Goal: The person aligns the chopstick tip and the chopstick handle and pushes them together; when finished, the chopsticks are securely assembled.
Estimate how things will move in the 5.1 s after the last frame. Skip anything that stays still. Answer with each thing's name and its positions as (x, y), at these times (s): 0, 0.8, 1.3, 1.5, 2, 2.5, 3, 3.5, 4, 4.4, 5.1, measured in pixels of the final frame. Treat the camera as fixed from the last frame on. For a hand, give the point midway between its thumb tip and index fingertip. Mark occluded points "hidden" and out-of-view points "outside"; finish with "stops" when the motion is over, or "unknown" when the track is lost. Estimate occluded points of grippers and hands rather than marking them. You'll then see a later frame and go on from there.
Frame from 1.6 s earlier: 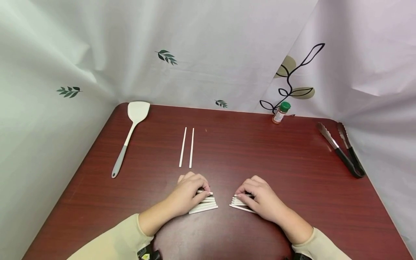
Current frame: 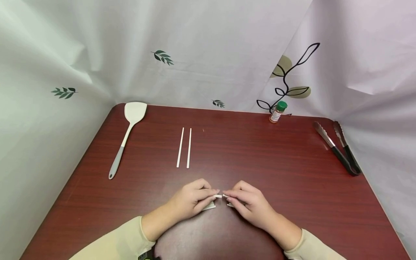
white chopstick handle: (216, 196) (217, 200) (218, 198) (219, 199) (220, 199) (221, 202) (221, 201) (222, 189) (226, 186) (225, 188) (213, 180)
white chopstick tip: (226, 196) (224, 200) (227, 198) (226, 199) (226, 199) (226, 201) (226, 200) (242, 184) (247, 173) (241, 167) (222, 153)
right hand: (223, 200) (222, 204) (225, 202) (223, 203) (223, 204) (222, 205) (223, 204) (237, 186) (248, 170) (243, 163) (220, 152)

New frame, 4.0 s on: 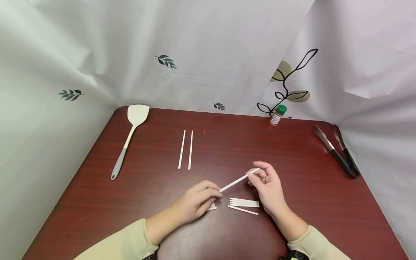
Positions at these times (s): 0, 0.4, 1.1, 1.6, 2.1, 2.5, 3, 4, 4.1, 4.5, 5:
white chopstick handle: (228, 187) (226, 189) (214, 180) (206, 168) (202, 163) (199, 160) stops
white chopstick tip: (248, 175) (242, 168) (223, 154) (215, 145) (208, 142) (203, 140) stops
left hand: (216, 198) (218, 206) (210, 195) (202, 177) (196, 166) (197, 167) (197, 170) (197, 169) (197, 169) (197, 168) (199, 172)
right hand: (249, 172) (244, 164) (221, 154) (213, 144) (205, 142) (200, 140) (196, 140) (197, 138) (198, 137) (205, 140) (217, 152)

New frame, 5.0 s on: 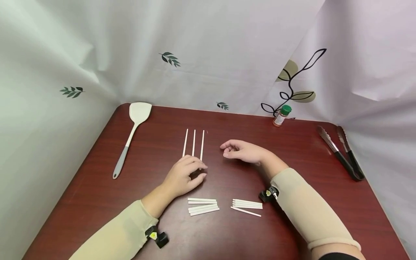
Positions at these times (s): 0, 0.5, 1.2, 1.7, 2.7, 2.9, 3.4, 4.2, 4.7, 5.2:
white chopstick handle: (202, 199) (202, 199) (202, 199) (202, 199) (216, 201) (216, 201) (210, 199) (211, 194) (216, 193) (224, 200)
left hand: (202, 173) (205, 187) (208, 199) (208, 201) (208, 204) (208, 204) (208, 204) (209, 197) (212, 196) (218, 201)
right hand: (220, 153) (230, 171) (236, 195) (236, 203) (235, 206) (234, 206) (235, 207) (238, 199) (234, 199) (230, 204)

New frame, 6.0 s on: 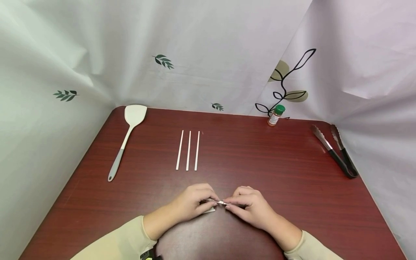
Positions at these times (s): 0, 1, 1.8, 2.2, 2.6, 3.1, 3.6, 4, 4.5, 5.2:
white chopstick handle: (216, 201) (217, 199) (219, 200) (220, 200) (221, 201) (223, 192) (226, 189) (221, 184) (217, 176) (211, 167)
white chopstick tip: (227, 204) (236, 201) (236, 202) (236, 203) (236, 203) (242, 190) (245, 174) (232, 162) (225, 152) (214, 146)
white chopstick tip: hidden hidden hidden hidden hidden (240, 199) (240, 199) (240, 199) (240, 199) (234, 190)
left hand: (215, 206) (217, 204) (217, 204) (217, 204) (217, 205) (215, 196) (217, 200) (217, 200) (215, 190) (210, 179)
right hand: (222, 208) (225, 206) (223, 207) (222, 207) (222, 208) (232, 192) (246, 171) (232, 159) (223, 149) (210, 143)

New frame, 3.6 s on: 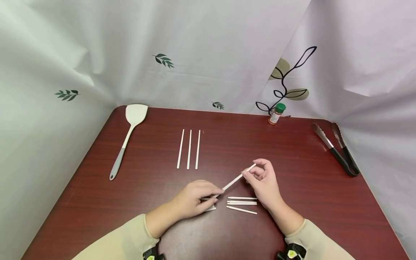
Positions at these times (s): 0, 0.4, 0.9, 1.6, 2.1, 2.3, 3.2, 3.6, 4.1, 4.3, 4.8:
white chopstick handle: (226, 187) (222, 183) (217, 175) (212, 166) (209, 160) stops
white chopstick tip: (246, 172) (232, 160) (225, 151) (214, 145) (211, 141) stops
white chopstick tip: (242, 198) (242, 198) (242, 198) (234, 188) (225, 182) (222, 180) (221, 182) (221, 182) (221, 182) (221, 182) (228, 188)
bunch of white chopstick tips: (242, 205) (242, 205) (242, 205) (230, 195) (223, 190) (220, 188) (221, 190) (221, 190) (221, 190) (221, 190) (227, 195)
left hand: (218, 199) (217, 198) (215, 188) (211, 178) (208, 172) (207, 171) (206, 170) (207, 169) (207, 171) (208, 172) (209, 186)
right hand: (246, 170) (232, 157) (224, 148) (211, 141) (207, 137) (205, 136) (204, 135) (206, 135) (211, 154) (214, 173) (227, 195)

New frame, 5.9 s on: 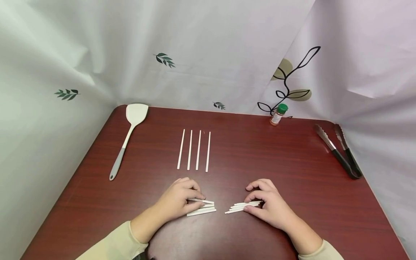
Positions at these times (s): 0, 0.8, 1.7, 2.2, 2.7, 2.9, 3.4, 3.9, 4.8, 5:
white chopstick handle: (202, 201) (204, 202) (207, 194) (210, 195) (217, 204) stops
white chopstick tip: (246, 203) (246, 204) (247, 190) (242, 194) (233, 201) (231, 205) stops
left hand: (201, 205) (200, 205) (203, 196) (208, 198) (215, 206) (215, 207) (215, 208) stops
right hand: (243, 210) (244, 208) (246, 194) (238, 196) (232, 203) (229, 208) (228, 209) (229, 208) (226, 210) (226, 210)

